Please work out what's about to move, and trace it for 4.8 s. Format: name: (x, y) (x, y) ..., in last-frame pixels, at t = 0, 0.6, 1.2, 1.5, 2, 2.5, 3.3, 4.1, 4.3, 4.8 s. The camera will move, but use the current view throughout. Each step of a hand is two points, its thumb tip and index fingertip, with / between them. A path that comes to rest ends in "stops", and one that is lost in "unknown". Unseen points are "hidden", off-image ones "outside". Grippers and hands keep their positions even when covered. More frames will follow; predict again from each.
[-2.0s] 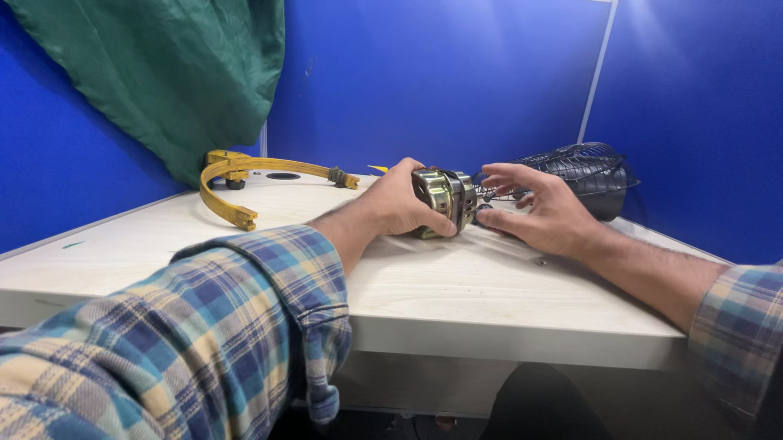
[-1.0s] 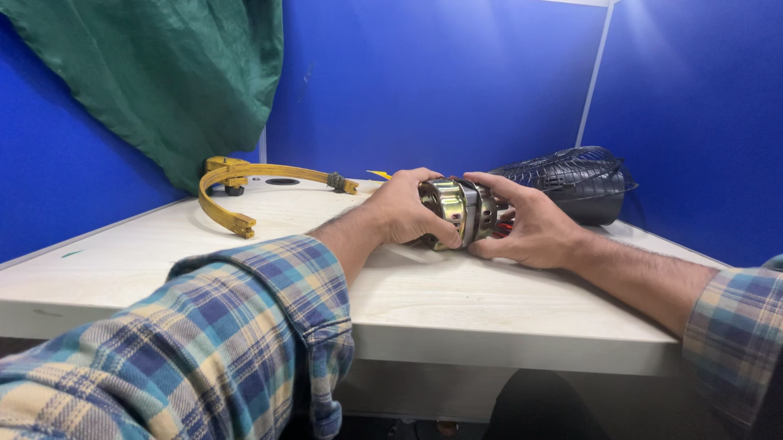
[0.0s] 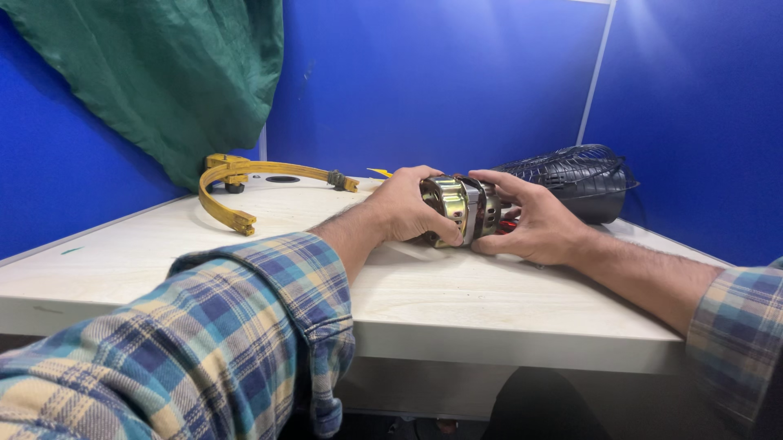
brass-colored metal fan motor: (460, 210) (418, 197) (372, 188) (372, 188) (372, 188) (372, 188) (372, 188) (308, 158) (277, 168) (277, 168)
curved yellow fan bracket: (226, 169) (226, 169) (226, 169) (226, 163) (258, 127) (350, 112) (432, 218) (360, 162) (347, 174) (391, 157)
red and black screwdriver: (507, 222) (507, 222) (472, 222) (484, 207) (432, 213) (486, 197) (493, 197) (504, 181) (502, 182) (498, 190)
left hand: (455, 244)/(446, 189) (427, 225)/(398, 171) (340, 160)/(322, 153) (251, 174)/(227, 180) (256, 141)/(227, 128) (367, 151)/(359, 163) (398, 249)/(386, 237) (379, 157)/(368, 161) (362, 169)/(354, 175) (404, 149)/(401, 156)
right hand: (479, 245)/(468, 174) (495, 219)/(488, 164) (495, 235)/(487, 212) (512, 208)/(502, 197) (463, 214)/(451, 203) (511, 199)/(510, 194) (519, 189)/(520, 193) (532, 171)/(534, 175) stops

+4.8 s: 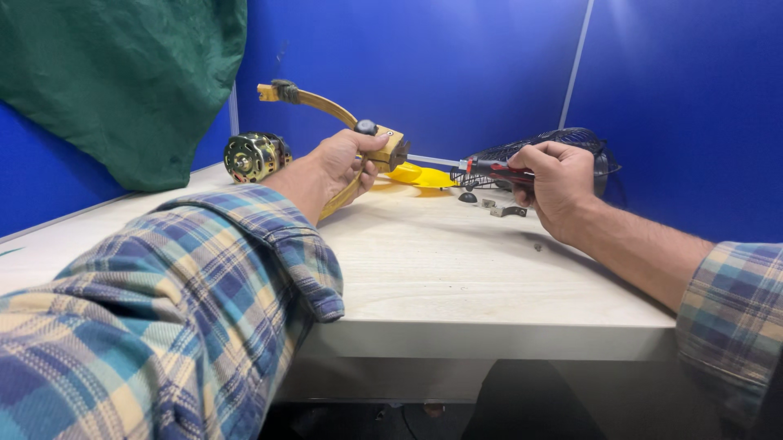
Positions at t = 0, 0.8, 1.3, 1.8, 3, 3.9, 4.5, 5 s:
curved yellow fan bracket: (374, 143) (370, 136) (368, 131) (368, 132) (366, 145) (361, 153) (361, 152) (358, 143)
red and black screwdriver: (477, 166) (475, 160) (471, 160) (472, 159) (465, 176) (457, 183) (459, 177) (456, 176)
left hand: (388, 136)/(385, 144) (382, 125)/(378, 134) (380, 119)/(377, 132) (378, 121)/(376, 131) (375, 138)/(373, 148) (371, 146)/(369, 154) (370, 144)/(368, 151) (365, 135)/(364, 142)
right hand: (514, 159)/(517, 163) (510, 154)/(515, 158) (506, 156)/(509, 160) (507, 158)/(512, 160) (510, 157)/(488, 173) (491, 183)/(478, 190) (494, 168)/(481, 186) (486, 161)/(476, 186)

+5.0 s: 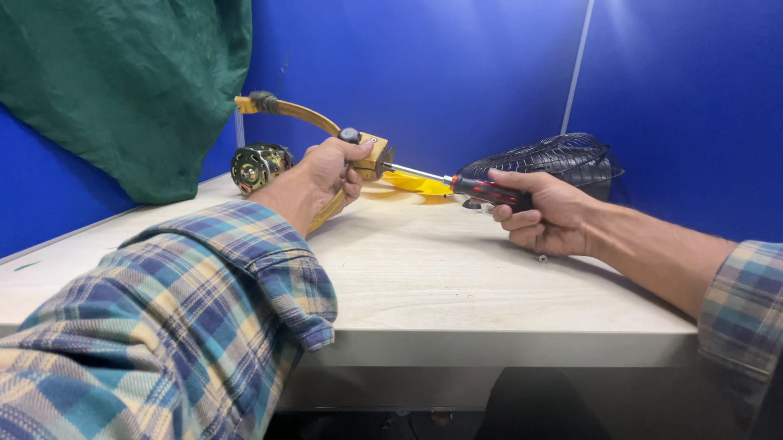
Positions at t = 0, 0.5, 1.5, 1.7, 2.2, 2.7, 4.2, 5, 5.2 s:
curved yellow fan bracket: (362, 153) (366, 152) (353, 161) (358, 158) (355, 157) (354, 154) (358, 141) stops
red and black screwdriver: (461, 185) (466, 183) (453, 189) (459, 188) (454, 187) (452, 179) (460, 164) (456, 174) (458, 167)
left hand: (370, 144)/(368, 151) (373, 144)/(369, 151) (363, 151)/(361, 161) (367, 150)/(364, 159) (365, 147)/(361, 158) (362, 145)/(359, 153) (364, 133)/(363, 142) (361, 127)/(356, 136) (360, 128)/(357, 137)
right hand: (491, 170)/(481, 195) (508, 154)/(472, 189) (476, 210)/(467, 185) (514, 160)/(482, 188) (472, 198)/(463, 181) (476, 191)/(467, 178) (490, 174)/(497, 134) (491, 164)/(468, 165) (489, 190)/(489, 154)

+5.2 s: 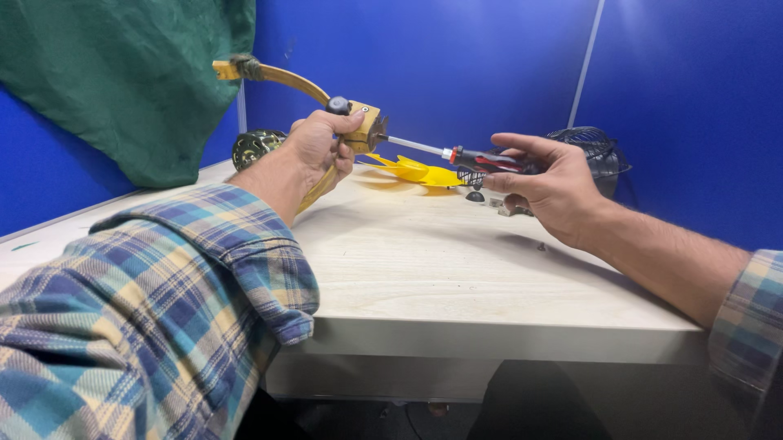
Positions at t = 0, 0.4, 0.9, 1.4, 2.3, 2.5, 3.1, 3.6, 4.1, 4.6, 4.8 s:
curved yellow fan bracket: (356, 125) (359, 137) (360, 144) (351, 142) (350, 139) (353, 141) (355, 146) (366, 152) (366, 154) stops
red and black screwdriver: (461, 156) (464, 164) (463, 168) (456, 163) (455, 172) (460, 164) (467, 176) stops
small dark screw: hidden hidden (382, 153) (373, 156) (369, 153) (372, 156) (387, 186) stops
left hand: (361, 115)/(358, 124) (365, 129)/(362, 134) (369, 136)/(366, 142) (361, 133)/(357, 140) (358, 131)/(354, 138) (364, 133)/(360, 141) (367, 138)/(373, 151) (378, 144)/(382, 150) (377, 146)/(379, 153) (383, 147)/(386, 153) (382, 149)/(385, 155)
right hand: (492, 181)/(493, 144) (509, 153)/(491, 155) (507, 147)/(489, 160) (503, 144)/(481, 159) (490, 155)/(471, 170) (507, 178)/(496, 151) (516, 169)/(507, 156) stops

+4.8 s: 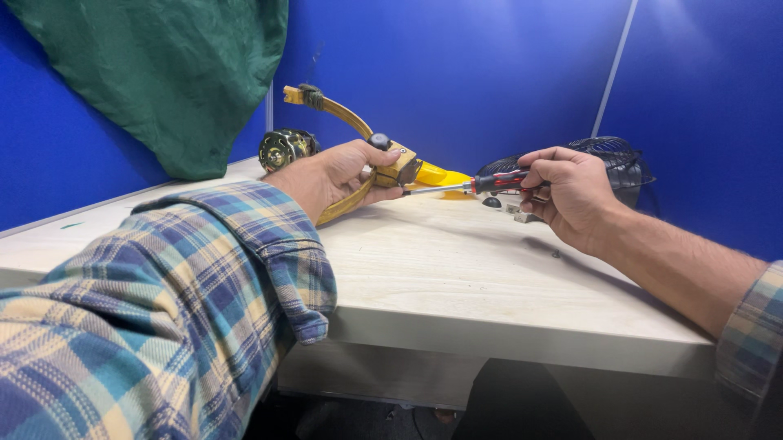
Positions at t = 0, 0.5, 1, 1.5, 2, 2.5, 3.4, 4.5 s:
curved yellow fan bracket: (389, 160) (382, 165) (383, 160) (382, 153) (370, 143) stops
red and black screwdriver: (481, 185) (484, 184) (482, 176) (480, 174) (465, 177) (469, 170) (470, 178) (472, 176)
small dark screw: (406, 193) (408, 236) stops
left hand: (400, 153)/(403, 159) (395, 158)/(398, 162) (392, 150)/(397, 158) (391, 143)/(396, 151) (381, 136)/(385, 145) (382, 134)/(386, 141) (384, 137)/(387, 143) (382, 131)/(387, 138)
right hand: (528, 178)/(522, 165) (529, 176)/(524, 166) (530, 173)/(526, 160) (526, 171)/(521, 159) (511, 177)/(507, 175) (521, 162)/(508, 164) (514, 152)/(486, 154) (507, 159)/(486, 168)

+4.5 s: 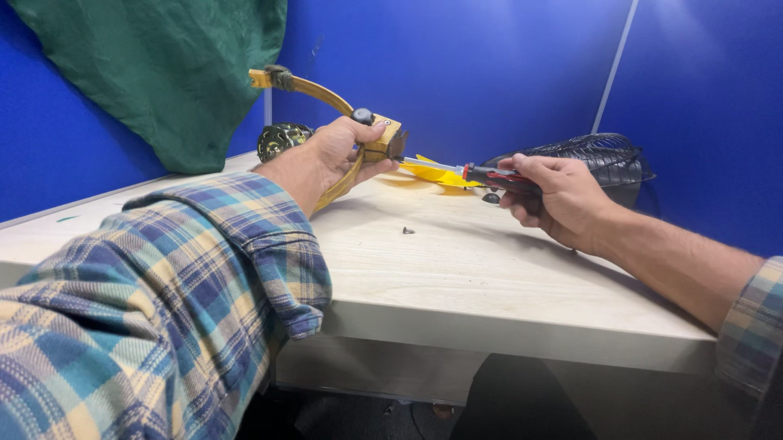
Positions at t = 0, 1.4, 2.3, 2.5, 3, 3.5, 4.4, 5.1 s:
curved yellow fan bracket: (374, 136) (375, 137) (375, 138) (375, 138) (374, 137) (374, 137) (373, 138) (388, 158)
red and black screwdriver: (475, 172) (476, 170) (475, 171) (475, 177) (474, 179) (475, 171) (480, 176) (481, 189)
small dark screw: (400, 159) (400, 161) (400, 160) (399, 161) (400, 159) (399, 159) (399, 161) (404, 184)
left hand: (384, 126)/(390, 133) (386, 129)/(390, 133) (385, 131)/(388, 136) (386, 129)/(389, 133) (384, 128)/(387, 132) (383, 127)/(387, 133) (383, 129)/(387, 134) (400, 146)/(405, 156)
right hand: (510, 155)/(489, 164) (523, 160)/(508, 163) (514, 186)/(514, 150) (523, 162)/(504, 164) (514, 166)/(499, 165) (512, 171)/(508, 162) (517, 186)/(515, 160) (519, 187)/(513, 171)

